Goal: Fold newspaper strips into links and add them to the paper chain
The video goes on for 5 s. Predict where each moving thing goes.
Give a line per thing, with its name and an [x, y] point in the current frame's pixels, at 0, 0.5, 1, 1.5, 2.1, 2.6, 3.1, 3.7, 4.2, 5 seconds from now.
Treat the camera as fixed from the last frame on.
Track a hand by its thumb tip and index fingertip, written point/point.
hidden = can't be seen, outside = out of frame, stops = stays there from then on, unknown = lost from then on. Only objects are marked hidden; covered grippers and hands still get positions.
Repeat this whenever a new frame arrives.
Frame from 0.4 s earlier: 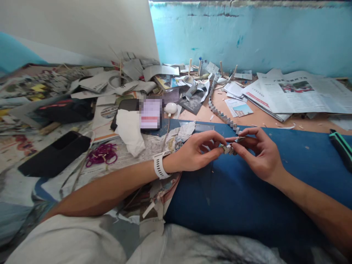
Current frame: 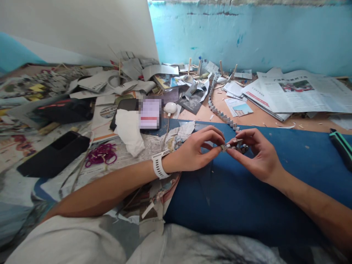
left hand: [221, 151]/[224, 147] [222, 149]/[226, 140] [223, 148]/[228, 144] [223, 155]/[231, 149] [220, 154]/[227, 153] [221, 162]/[233, 160] [221, 157]/[229, 153] [229, 158]/[229, 155] [231, 157]/[225, 157] [226, 154]/[230, 142]
right hand: [229, 152]/[237, 139] [231, 150]/[237, 144] [232, 150]/[237, 143] [230, 155]/[234, 148] [231, 156]/[233, 150] [235, 165]/[236, 163] [237, 163]/[243, 155] [241, 161]/[241, 160] [236, 162]/[234, 161] [238, 154]/[241, 149]

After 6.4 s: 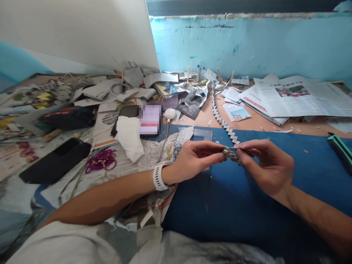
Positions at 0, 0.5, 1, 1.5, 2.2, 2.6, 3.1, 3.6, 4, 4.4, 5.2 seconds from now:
left hand: [226, 159]/[227, 150] [225, 160]/[229, 146] [224, 159]/[232, 148] [225, 162]/[233, 149] [224, 159]/[228, 144] [224, 159]/[231, 150] [223, 161]/[234, 152] [222, 162]/[231, 154] [221, 162]/[229, 156] [226, 167]/[226, 156] [225, 167]/[233, 159]
right hand: [238, 155]/[241, 148] [237, 154]/[240, 153] [236, 153]/[239, 153] [233, 154]/[237, 150] [230, 154]/[231, 151] [231, 155]/[233, 147] [231, 157]/[236, 153] [233, 156]/[239, 153] [234, 156]/[239, 153] [233, 159]/[233, 152] [231, 162]/[234, 156]

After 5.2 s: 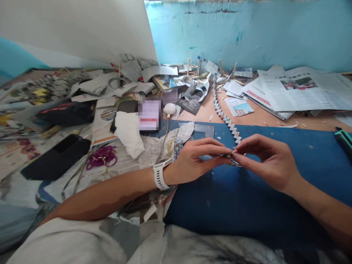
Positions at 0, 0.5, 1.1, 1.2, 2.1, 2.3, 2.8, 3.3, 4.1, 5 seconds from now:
left hand: [227, 163]/[236, 155] [227, 161]/[221, 148] [226, 154]/[222, 147] [225, 152]/[221, 146] [227, 152]/[224, 152] [228, 152]/[224, 151] [230, 154]/[227, 152] [227, 150]/[228, 148] [223, 155]/[234, 147] [227, 159]/[225, 150]
right hand: [233, 159]/[237, 152] [233, 154]/[238, 148] [237, 153]/[232, 151] [236, 155]/[229, 149] [232, 156]/[229, 153] [232, 155]/[229, 153] [234, 155]/[228, 152] [235, 153]/[232, 152] [237, 150]/[236, 147] [233, 156]/[233, 148]

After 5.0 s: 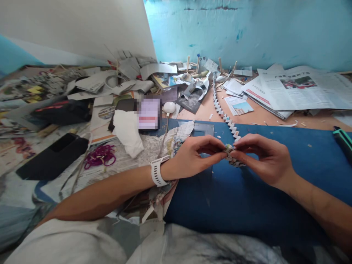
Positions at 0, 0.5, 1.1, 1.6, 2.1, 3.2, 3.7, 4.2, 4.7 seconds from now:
left hand: [227, 157]/[226, 149] [223, 156]/[223, 155] [223, 159]/[223, 159] [226, 166]/[222, 166] [225, 160]/[226, 156] [226, 154]/[223, 152] [224, 147]/[221, 146] [227, 154]/[222, 151] [226, 153]/[216, 153]
right hand: [233, 155]/[233, 147] [233, 158]/[225, 152] [229, 168]/[223, 157] [231, 174]/[228, 166] [231, 170]/[230, 163] [229, 160]/[234, 155] [231, 155]/[232, 150] [228, 158]/[232, 154] [232, 153]/[232, 151]

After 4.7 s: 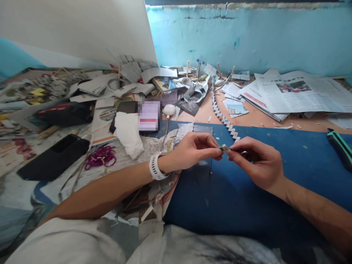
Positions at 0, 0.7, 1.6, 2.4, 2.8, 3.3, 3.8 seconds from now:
small rectangular newspaper strip: [235, 107] [235, 107] [235, 107] [235, 107] [235, 107] [232, 112] [198, 140]
left hand: [224, 153]/[215, 154] [219, 160]/[221, 158] [221, 162]/[218, 159] [217, 142]/[212, 140] [216, 145]/[214, 143] [214, 146]/[215, 142] [214, 133]/[216, 127]
right hand: [229, 154]/[230, 152] [226, 161]/[226, 159] [226, 159]/[223, 151] [249, 121]/[244, 119] [232, 118]/[229, 113] [242, 116]/[239, 115] [226, 130]/[225, 125]

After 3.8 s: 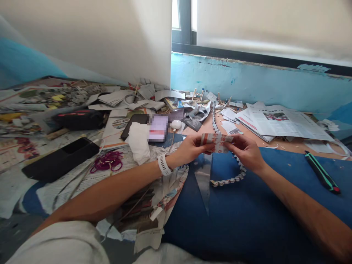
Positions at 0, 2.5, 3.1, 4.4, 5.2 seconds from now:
small rectangular newspaper strip: [217, 143] [215, 144] [222, 148] [221, 146] [224, 143]
left hand: [216, 146]/[217, 141] [214, 144]/[214, 138] [217, 150]/[217, 155] [218, 151]/[220, 141] [218, 151]/[216, 148]
right hand: [225, 144]/[225, 140] [251, 148]/[245, 142] [227, 153]/[227, 149] [230, 158]/[226, 155] [230, 152]/[229, 150]

